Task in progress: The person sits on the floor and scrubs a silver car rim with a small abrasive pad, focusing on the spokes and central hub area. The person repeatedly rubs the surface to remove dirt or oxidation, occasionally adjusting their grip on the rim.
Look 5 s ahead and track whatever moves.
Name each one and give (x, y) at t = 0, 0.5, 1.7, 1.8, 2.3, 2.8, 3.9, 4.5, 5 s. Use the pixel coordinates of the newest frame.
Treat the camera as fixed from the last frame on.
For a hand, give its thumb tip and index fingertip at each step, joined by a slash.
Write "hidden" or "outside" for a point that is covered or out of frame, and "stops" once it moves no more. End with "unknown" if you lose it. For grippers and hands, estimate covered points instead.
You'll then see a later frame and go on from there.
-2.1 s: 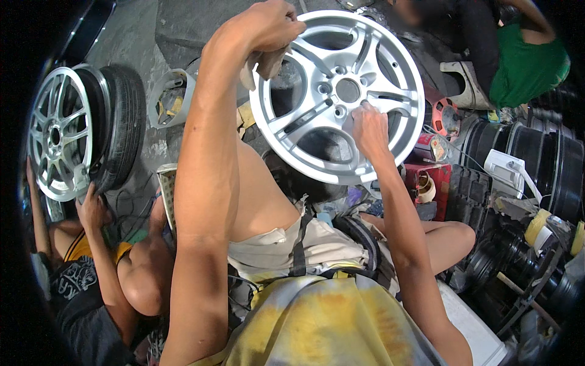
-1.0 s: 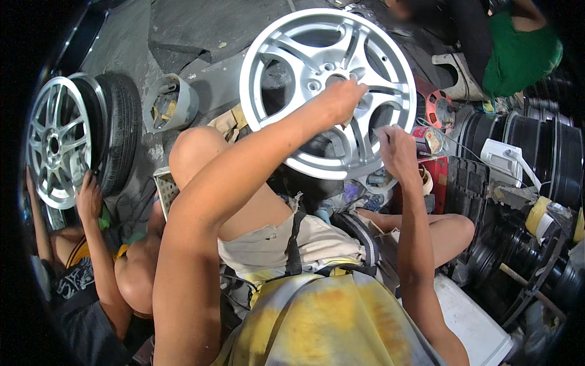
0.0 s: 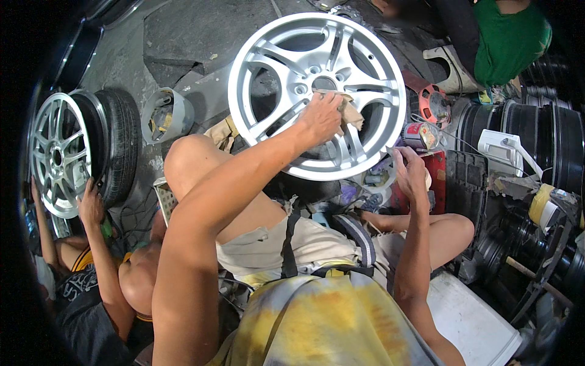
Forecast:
beige cloth rag: (348, 112) (345, 108) (384, 120) (380, 154) (299, 85) (258, 65) (272, 68) stops
small gray abrasive pad: (391, 150) (395, 151) (415, 153) (414, 152) (388, 117) (388, 114) (388, 120) (387, 112) (388, 109)
left hand: (334, 125)/(328, 116) (331, 117)/(327, 111) (378, 135)/(376, 127) (377, 148)/(377, 141) (340, 56)/(326, 49) (292, 31)/(267, 38) (294, 38)/(281, 32) (295, 42)/(283, 38) (297, 38)/(286, 33)
right hand: (397, 151)/(396, 149) (400, 154)/(400, 150) (415, 158)/(414, 154) (413, 155)/(412, 151) (385, 126)/(387, 124) (385, 128)/(384, 123) (388, 129)/(386, 125) (391, 123)/(389, 122) (393, 121)/(392, 122)

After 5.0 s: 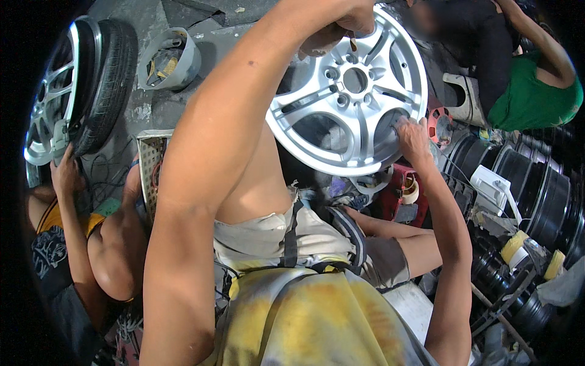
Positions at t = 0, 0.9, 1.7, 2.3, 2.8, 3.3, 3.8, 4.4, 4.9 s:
beige cloth rag: (322, 42) (346, 61) (383, 133) (370, 149) (363, 19) (306, 22) (287, 83) outside outside
small gray abrasive pad: (400, 119) (399, 120) (421, 151) (420, 161) (394, 167) (362, 167) (358, 143) (351, 113) (352, 102)
left hand: (360, 26)/(346, 15) (369, 40)/(369, 30) (375, 154)/(376, 144) (379, 143)/(378, 138) (357, 23)/(353, 20) (329, 40)/(328, 38) (291, 72)/(292, 72) outside outside
right hand: (402, 131)/(400, 132) (396, 129)/(397, 133) (422, 155)/(420, 152) (422, 165)/(421, 160) (393, 176)/(385, 176) (375, 160)/(365, 162) (428, 123)/(426, 118) (346, 121)/(347, 124) (349, 110)/(349, 116)

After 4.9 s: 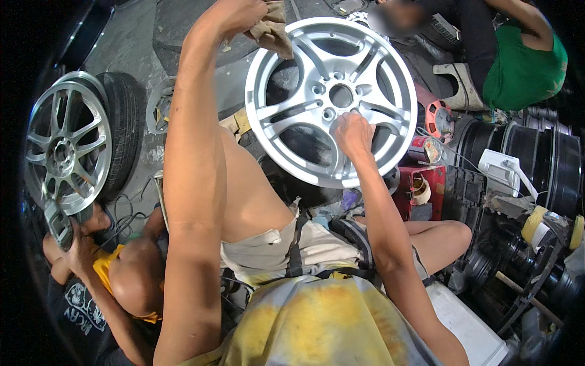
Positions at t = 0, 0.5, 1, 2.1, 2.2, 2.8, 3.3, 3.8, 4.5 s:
beige cloth rag: (272, 31) (274, 35) (277, 37) (282, 35) (281, 36) (279, 36) (277, 37) (304, 63) (329, 119)
small gray abrasive pad: (342, 116) (344, 125) (345, 123) (344, 123) (345, 130) (344, 136) (351, 129) (350, 116) (378, 163)
left hand: (256, 8)/(265, 14) (256, 10)/(264, 13) (264, 13)/(269, 17) (271, 13)/(274, 16) (269, 15)/(273, 19) (266, 13)/(271, 17) (267, 15)/(271, 24) (301, 38)/(306, 38) (341, 143)/(347, 133)
right hand: (339, 124)/(342, 130) (347, 129)/(345, 125) (349, 130)/(347, 130) (345, 130)/(348, 132) (343, 135)/(350, 138) (341, 143)/(343, 136) (338, 132)/(338, 131) (337, 121)/(341, 125) (380, 160)/(379, 164)

